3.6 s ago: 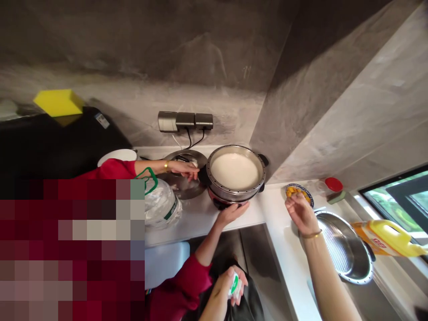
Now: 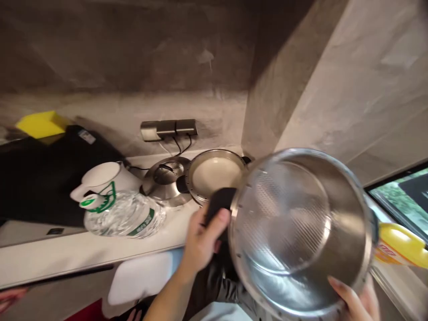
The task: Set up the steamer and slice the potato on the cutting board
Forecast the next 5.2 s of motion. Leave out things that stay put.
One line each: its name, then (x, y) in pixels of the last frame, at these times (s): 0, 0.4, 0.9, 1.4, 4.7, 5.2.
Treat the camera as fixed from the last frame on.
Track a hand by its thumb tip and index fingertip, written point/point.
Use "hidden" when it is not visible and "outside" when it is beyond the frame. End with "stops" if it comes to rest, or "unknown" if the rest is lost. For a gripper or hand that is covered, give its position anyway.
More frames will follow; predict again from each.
steel steamer tier with black handles: (301, 234) (213, 171) (212, 171) (215, 171) (213, 172) (208, 172)
blue patterned bowl of pumpkin chunks: (282, 200) (282, 200) (282, 200) (293, 198) (213, 158) (213, 158)
left hand: (225, 212)/(225, 218) (177, 167)/(174, 177) (177, 172)/(177, 180) (180, 171)/(182, 173) (132, 224)/(150, 209) (99, 230)/(125, 207)
right hand: (312, 272)/(335, 240) (244, 167)/(246, 161) (246, 168)/(248, 162) (293, 206)/(292, 208) unknown

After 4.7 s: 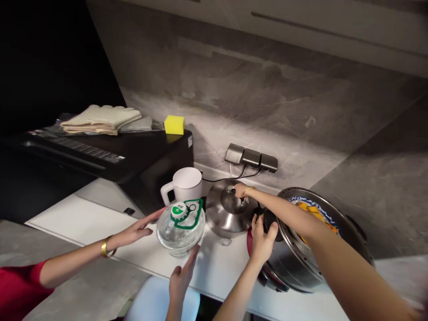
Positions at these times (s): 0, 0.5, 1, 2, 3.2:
steel steamer tier with black handles: (314, 239) (319, 240) (320, 251) (323, 275) (312, 269)
domed steel steamer lid: hidden (229, 200) (231, 170) (319, 228) (298, 219)
left hand: (213, 257)/(221, 239) (193, 253)/(208, 228) unknown

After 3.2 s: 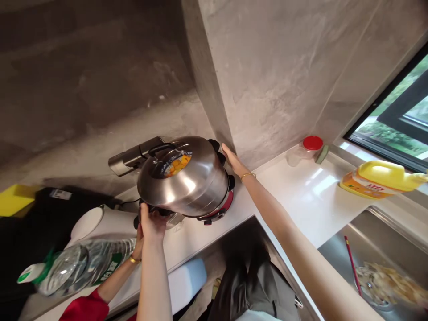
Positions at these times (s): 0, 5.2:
left hand: (143, 205)/(154, 204) (126, 223)/(133, 215)

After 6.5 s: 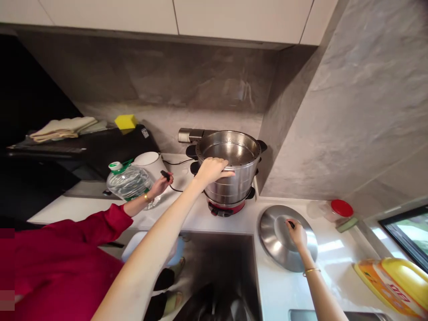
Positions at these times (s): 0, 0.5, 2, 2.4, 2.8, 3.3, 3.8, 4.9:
domed steel steamer lid: (288, 237) (282, 239) (281, 225) stops
white bowl of meat: hidden hidden hidden hidden hidden (139, 231) (191, 141) (198, 148)
left hand: (235, 175)/(224, 169) (234, 173)/(227, 163) outside outside outside outside (127, 179)/(147, 172) (151, 171)/(157, 162)
right hand: (287, 222)/(286, 221) (282, 233)/(288, 226) unknown

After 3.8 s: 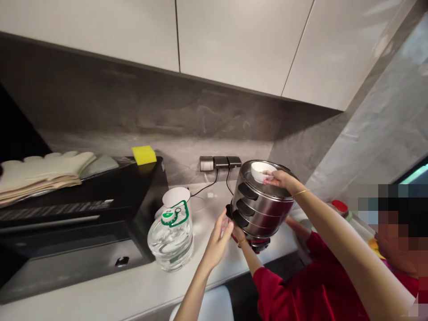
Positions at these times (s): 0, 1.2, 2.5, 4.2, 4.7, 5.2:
domed steel steamer lid: (316, 232) (316, 232) (316, 232) (316, 232) (331, 245) (346, 257)
left hand: (231, 223)/(227, 211) (238, 207)/(225, 197) (209, 280)/(208, 273) (215, 266)/(215, 262) unknown
right hand: (266, 172)/(264, 170) (306, 276)/(298, 256) (293, 241)/(298, 237) (324, 169)/(323, 164) unknown

